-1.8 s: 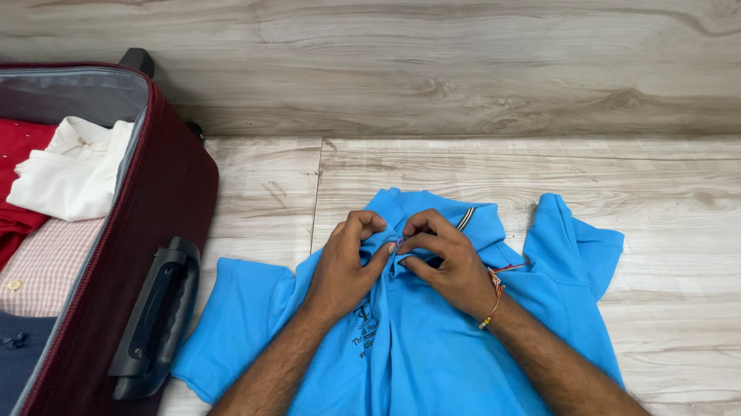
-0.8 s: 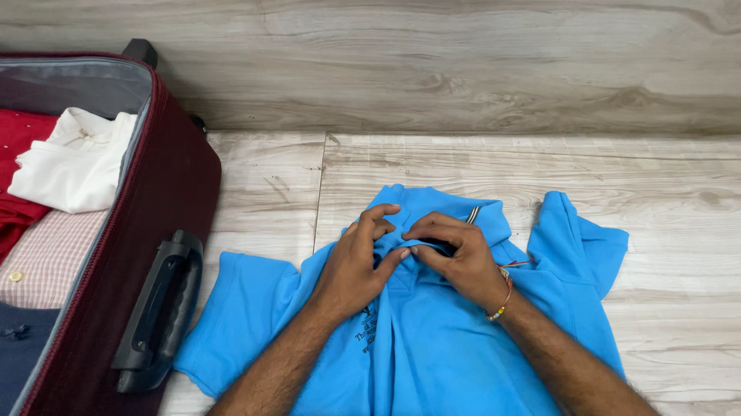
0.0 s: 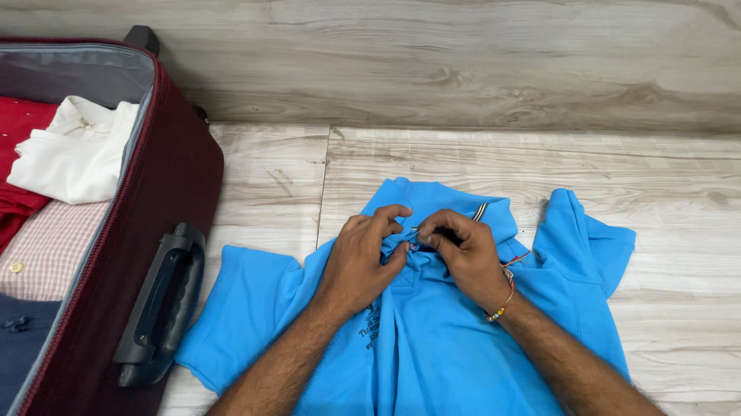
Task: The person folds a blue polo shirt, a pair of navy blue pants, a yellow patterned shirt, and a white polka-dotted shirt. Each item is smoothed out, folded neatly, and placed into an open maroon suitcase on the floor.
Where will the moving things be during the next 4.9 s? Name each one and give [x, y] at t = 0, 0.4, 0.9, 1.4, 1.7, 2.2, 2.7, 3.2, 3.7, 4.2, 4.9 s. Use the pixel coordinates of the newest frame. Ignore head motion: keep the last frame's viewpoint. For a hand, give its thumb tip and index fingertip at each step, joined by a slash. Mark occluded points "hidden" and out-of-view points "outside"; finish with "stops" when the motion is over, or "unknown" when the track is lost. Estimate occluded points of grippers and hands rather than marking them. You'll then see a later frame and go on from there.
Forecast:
left hand: [409, 247]/[406, 211] [410, 247]/[401, 224] [406, 248]/[401, 231] [413, 257]/[402, 230] [413, 262]/[408, 227] [373, 220]/[373, 206] [372, 223]/[364, 206] [385, 246]/[393, 234] [388, 253]/[389, 245] [401, 245]/[404, 241] [415, 258]/[404, 239]
right hand: [424, 238]/[422, 235] [423, 242]/[423, 232] [421, 247]/[420, 237] [421, 244]/[436, 230] [423, 239]/[429, 228] [466, 225]/[458, 201] [443, 241]/[431, 234] [422, 262]/[415, 247] [404, 280]/[393, 263] [420, 264]/[408, 247] [419, 255]/[419, 245]

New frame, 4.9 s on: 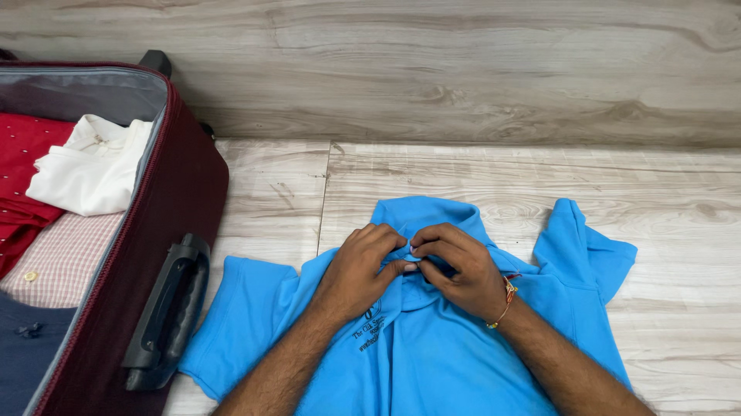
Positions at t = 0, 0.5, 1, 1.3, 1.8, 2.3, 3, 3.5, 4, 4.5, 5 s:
blue polo shirt: [434, 340] [434, 338] [434, 340] [435, 343] [457, 350] outside [457, 316] [467, 337] [459, 315] [472, 298] [463, 314]
left hand: [415, 267]/[404, 248] [409, 262]/[404, 250] [414, 275]/[413, 262] [405, 254]/[408, 232] [416, 259]/[447, 234] [513, 92]/[534, 64] [427, 314]/[430, 257] [315, 184]/[305, 170] [113, 151]/[117, 147] [363, 183]/[349, 153] [267, 226]/[285, 192]
right hand: [419, 265]/[419, 255] [423, 255]/[422, 248] [427, 247]/[427, 240] [439, 233]/[436, 216] [574, 307]/[581, 279] outside [576, 272]/[589, 242] [633, 263]/[643, 259] [691, 257]/[680, 262] [604, 194]/[618, 183] [642, 209]/[649, 212]

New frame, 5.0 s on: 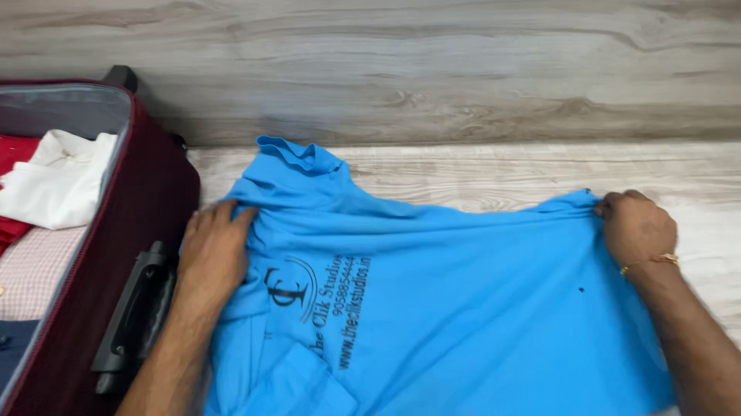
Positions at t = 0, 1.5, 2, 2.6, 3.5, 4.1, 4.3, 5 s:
blue polo shirt: [434, 312] [398, 190] [420, 205] [432, 251] [424, 223] [434, 262] [434, 263] [444, 242]
left hand: [236, 235]/[253, 201] [265, 193]/[256, 174] [227, 201]/[228, 177] [367, 261]/[355, 226] [297, 253]/[266, 242] [250, 327]/[246, 312] [326, 317]/[321, 267] [322, 266]/[304, 222]
right hand: [598, 204]/[605, 206] [531, 174]/[537, 161] [649, 230]/[624, 224] [513, 245]/[507, 211] [556, 318]/[554, 306] [583, 298]/[576, 292] [518, 280]/[521, 234] [524, 284]/[530, 236]

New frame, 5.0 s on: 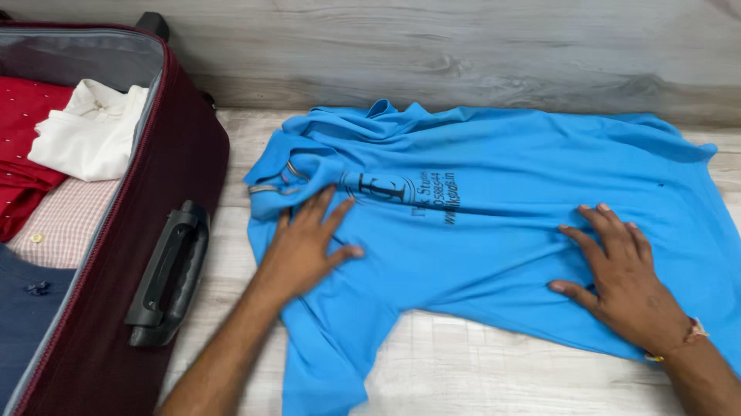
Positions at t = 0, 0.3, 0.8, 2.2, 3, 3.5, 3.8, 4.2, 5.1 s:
blue polo shirt: [486, 225] [493, 210] [499, 222] [492, 226] [502, 227] [484, 242] [484, 245] [512, 247] [511, 241]
left hand: [355, 238]/[340, 190] [341, 217]/[346, 201] [323, 337]/[302, 313] [304, 255]/[324, 254] [295, 224]/[298, 213] [272, 239]/[269, 219] [289, 214]/[281, 203] [247, 220]/[253, 177] [344, 170]/[354, 159]
right hand: [567, 278]/[579, 228] [589, 262]/[601, 230] [573, 338]/[560, 327] [374, 279]/[361, 264] [672, 361]/[672, 335] [685, 244]/[689, 227] [509, 283]/[505, 238] [593, 298]/[595, 248] [588, 266]/[589, 259]

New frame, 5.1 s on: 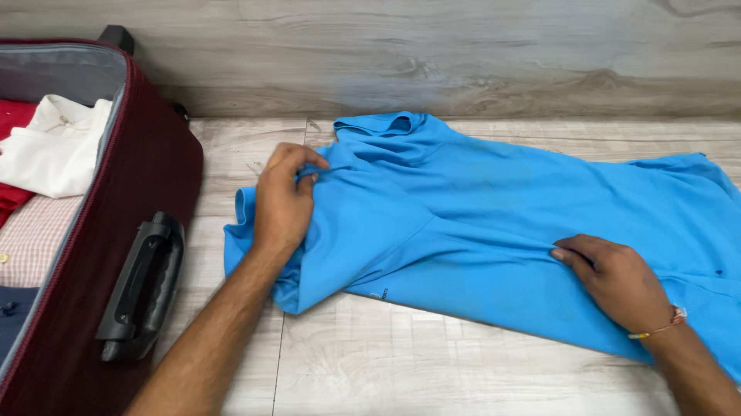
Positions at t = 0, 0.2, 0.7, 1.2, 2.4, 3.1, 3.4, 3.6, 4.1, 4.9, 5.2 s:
blue polo shirt: [480, 237] [479, 239] [481, 238] [459, 285] [454, 281] [460, 285] [461, 281] [460, 285] [444, 312] [413, 225] [419, 218]
left hand: [313, 179]/[321, 167] [305, 199]/[323, 164] [303, 272]/[290, 274] [279, 287]/[269, 258] [310, 135]/[296, 134] [323, 126]/[315, 122] [297, 82]/[286, 70] [279, 220]/[287, 177] [340, 281]/[329, 238] [307, 176]/[300, 142] [390, 192]/[393, 160]
right hand: [557, 256]/[559, 249] [568, 251]/[571, 231] [571, 253]/[576, 232] [512, 284]/[515, 239] [675, 156]/[690, 165] [655, 190]/[661, 191] [684, 189]/[683, 183] unknown

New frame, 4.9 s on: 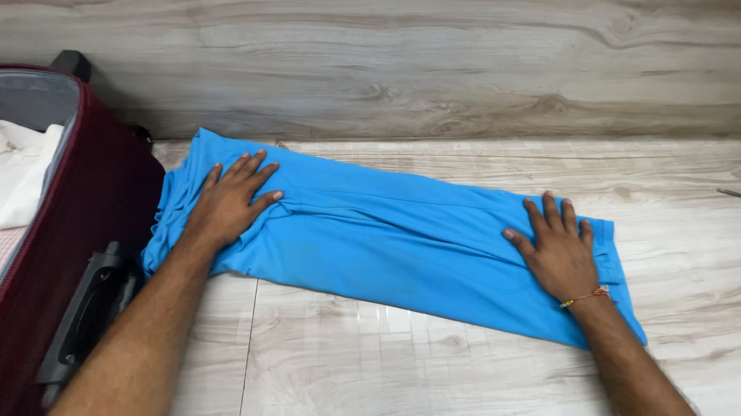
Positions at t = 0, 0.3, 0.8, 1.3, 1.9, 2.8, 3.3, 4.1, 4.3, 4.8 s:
blue polo shirt: [388, 243] [394, 236] [383, 232] [376, 234] [314, 230] [398, 251] [364, 241] [350, 247] [374, 259] [370, 246]
left hand: [282, 196]/[276, 163] [365, 212]/[367, 181] [536, 355]/[538, 305] [539, 320]/[532, 312] [382, 307]/[381, 282] [531, 368]/[526, 351] [431, 311]/[436, 301] [342, 287]/[332, 249] [353, 307]/[360, 286] [231, 243]/[234, 232]
right hand: [507, 235]/[527, 201] [568, 226]/[589, 200] [554, 232]/[563, 231] [549, 204]/[560, 186] [421, 238]/[427, 208] [569, 260]/[590, 238] [471, 181]/[476, 157] [348, 270]/[350, 223] [385, 278]/[387, 238] [305, 318]/[310, 248]

